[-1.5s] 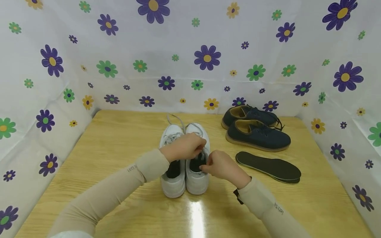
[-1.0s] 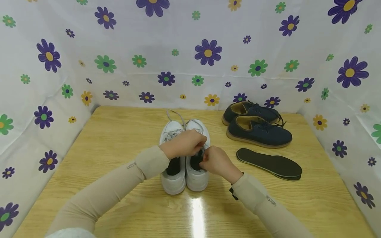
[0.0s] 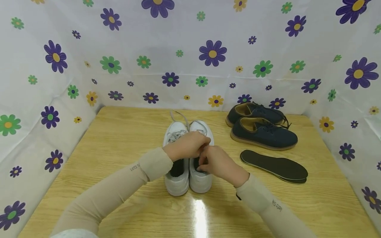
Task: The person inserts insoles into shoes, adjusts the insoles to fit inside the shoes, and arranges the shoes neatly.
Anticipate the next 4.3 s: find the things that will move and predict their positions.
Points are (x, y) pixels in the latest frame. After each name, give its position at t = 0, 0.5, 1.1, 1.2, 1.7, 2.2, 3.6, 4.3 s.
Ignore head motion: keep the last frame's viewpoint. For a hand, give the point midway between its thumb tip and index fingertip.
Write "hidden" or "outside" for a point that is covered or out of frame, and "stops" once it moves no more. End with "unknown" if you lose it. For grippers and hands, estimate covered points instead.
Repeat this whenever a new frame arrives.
white sneaker: (176, 159) (176, 159) (176, 159) (176, 159) (177, 154) (176, 153) (167, 145) (165, 139)
white sneaker: (201, 156) (201, 156) (202, 153) (202, 153) (202, 154) (201, 153) (193, 150) (192, 151)
left hand: (197, 146) (196, 147) (192, 147) (190, 151) (181, 176) (177, 175) (175, 157) (191, 140)
right hand: (194, 165) (192, 167) (196, 164) (197, 164) (190, 170) (193, 178) (184, 171) (230, 123)

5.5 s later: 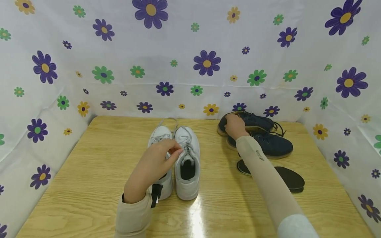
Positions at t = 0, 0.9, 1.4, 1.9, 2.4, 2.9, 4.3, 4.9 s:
navy lace-up shoe: (247, 122) (241, 123) (234, 125) (232, 126) (229, 127) (225, 129) (217, 140) (214, 145)
right hand: (218, 122) (211, 126) (208, 130) (206, 133) (204, 135) (203, 140) (203, 153) (204, 162)

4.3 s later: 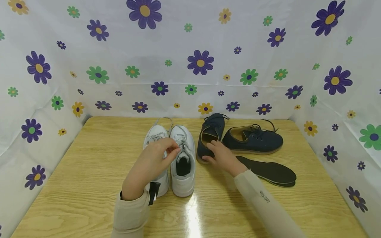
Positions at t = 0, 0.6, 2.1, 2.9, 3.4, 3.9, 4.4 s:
navy lace-up shoe: (211, 137) (208, 142) (208, 151) (210, 155) stops
black insole: (270, 178) (270, 178) (270, 178) (270, 178) (268, 175) (266, 172) (269, 171)
right hand: (198, 151) (199, 160) (203, 172) (209, 169) (240, 162) (243, 164) (248, 162)

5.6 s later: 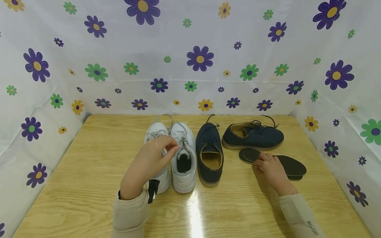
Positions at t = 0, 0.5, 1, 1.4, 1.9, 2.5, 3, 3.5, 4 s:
black insole: (275, 163) (275, 163) (275, 161) (275, 157) (275, 156) (276, 156) (285, 151) (272, 154) (268, 145)
black insole: (274, 168) (274, 168) (274, 168) (277, 166) (285, 162) stops
left hand: (173, 148) (173, 148) (173, 148) (173, 147) (174, 148) (173, 148) (174, 148) (174, 148) (180, 151)
right hand: (244, 164) (242, 162) (240, 159) (242, 158) (238, 155) (237, 153) (251, 139) (261, 135) (268, 125)

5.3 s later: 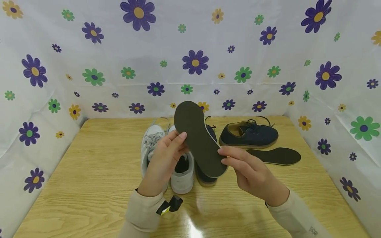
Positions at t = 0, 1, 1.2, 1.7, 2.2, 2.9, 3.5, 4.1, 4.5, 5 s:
navy lace-up shoe: (207, 159) (207, 159) (207, 159) (207, 159) (217, 154) (212, 153) (210, 154) stops
black insole: (199, 140) (194, 134) (198, 136) (230, 142) (238, 166) (230, 179) (220, 174) (215, 168) (214, 168) (210, 164)
left hand: (182, 133) (181, 134) (187, 137) (201, 153) (195, 149) (201, 147) stops
right hand: (221, 157) (195, 141) (197, 141) (221, 141) (229, 156) (217, 167) (209, 163) (205, 157) (202, 165) (204, 165)

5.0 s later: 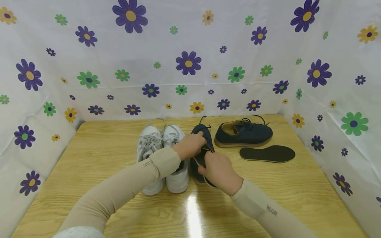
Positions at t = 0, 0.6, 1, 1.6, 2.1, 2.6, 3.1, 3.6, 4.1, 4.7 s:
left hand: (196, 146) (195, 145) (195, 145) (195, 146) (196, 146) (195, 145) (194, 145) (190, 134) (175, 140) (171, 141)
right hand: (198, 164) (196, 168) (200, 168) (195, 159) (195, 161) (193, 171) (195, 170) (198, 161) (217, 131) (213, 136)

